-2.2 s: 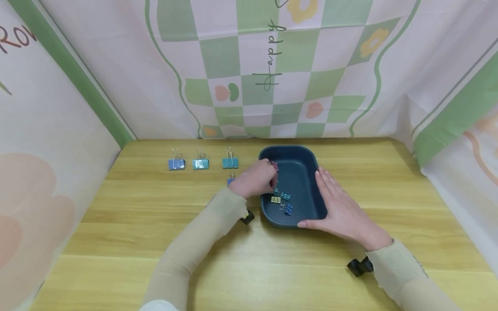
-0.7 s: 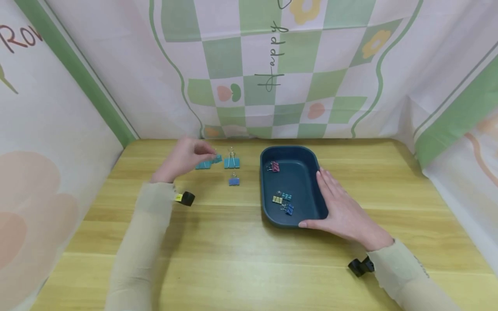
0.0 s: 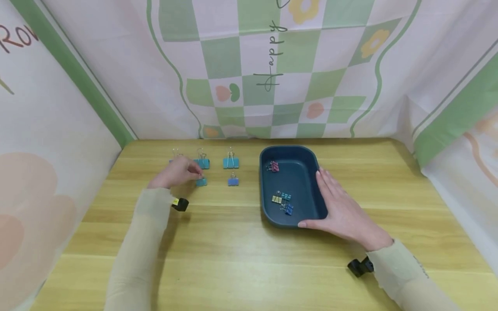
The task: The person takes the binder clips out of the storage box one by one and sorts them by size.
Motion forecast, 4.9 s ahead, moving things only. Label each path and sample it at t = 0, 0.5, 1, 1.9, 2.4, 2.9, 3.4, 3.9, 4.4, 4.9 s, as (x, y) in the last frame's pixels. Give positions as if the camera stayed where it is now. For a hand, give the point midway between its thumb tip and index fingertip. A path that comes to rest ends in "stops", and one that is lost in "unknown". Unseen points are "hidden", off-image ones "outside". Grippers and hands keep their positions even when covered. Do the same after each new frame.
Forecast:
pink binder clip: (274, 166) (274, 166) (274, 166) (276, 167) (277, 167) (280, 172) (280, 169) (281, 158) (250, 147) (223, 153)
left hand: (212, 177) (218, 168) (257, 165) (292, 159) (287, 168) (290, 176) (291, 170) (297, 158) (274, 146) (241, 155)

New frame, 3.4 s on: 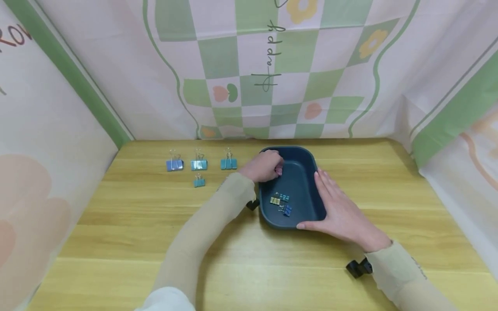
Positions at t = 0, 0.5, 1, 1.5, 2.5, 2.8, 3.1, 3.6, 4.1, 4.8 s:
pink binder clip: (279, 170) (280, 159) (248, 148) (221, 154) (172, 174) (171, 181) stops
left hand: (289, 171) (295, 158) (272, 147) (239, 156) (190, 174) (185, 180) (185, 182) (184, 180) (182, 164) (217, 157)

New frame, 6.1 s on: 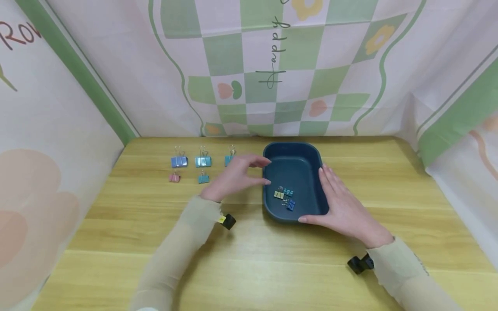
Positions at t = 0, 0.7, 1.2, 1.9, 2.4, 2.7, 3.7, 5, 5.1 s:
small yellow binder clip: (279, 195) (279, 195) (279, 195) (278, 197) (282, 193) (284, 184) (240, 179) (233, 198) (233, 198)
left hand: (281, 173) (296, 182) (294, 187) (292, 192) (295, 190) (297, 183) (252, 176) (252, 179) (257, 176)

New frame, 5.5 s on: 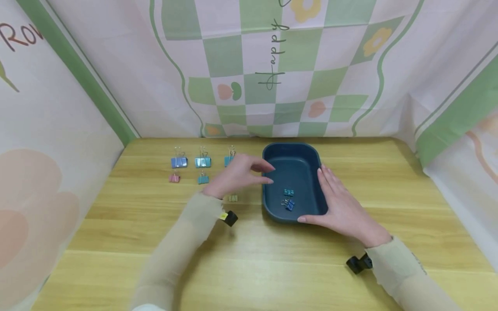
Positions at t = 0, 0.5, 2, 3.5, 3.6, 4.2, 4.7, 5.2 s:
small teal binder clip: (289, 192) hidden hidden (256, 158) (248, 157) (208, 189) (206, 197) (206, 198)
left hand: (284, 177) (306, 187) (308, 191) (269, 160) (262, 159) (222, 190) (221, 197) (242, 179)

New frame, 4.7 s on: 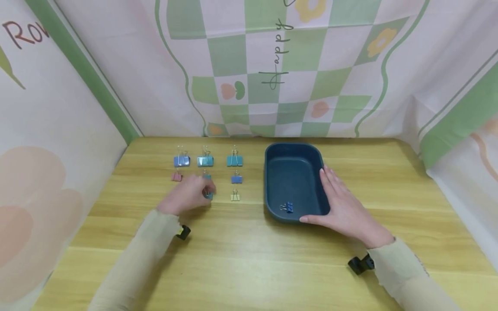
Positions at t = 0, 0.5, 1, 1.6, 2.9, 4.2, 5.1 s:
small blue binder clip: (289, 207) (289, 207) (289, 207) (289, 207) (292, 201) (296, 186) (216, 162)
left hand: (223, 196) (245, 178) (283, 183) (305, 200) (306, 203) (309, 189) (229, 164)

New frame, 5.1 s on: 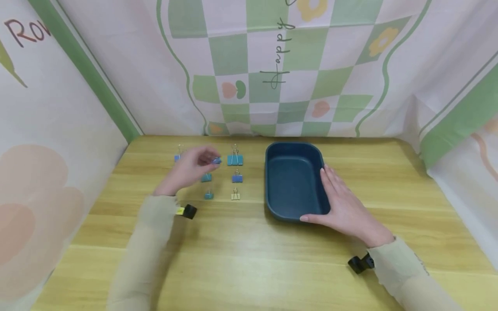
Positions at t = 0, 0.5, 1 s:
small blue binder clip: (217, 161) (184, 188) (181, 192)
left hand: (230, 163) (196, 189) (192, 191)

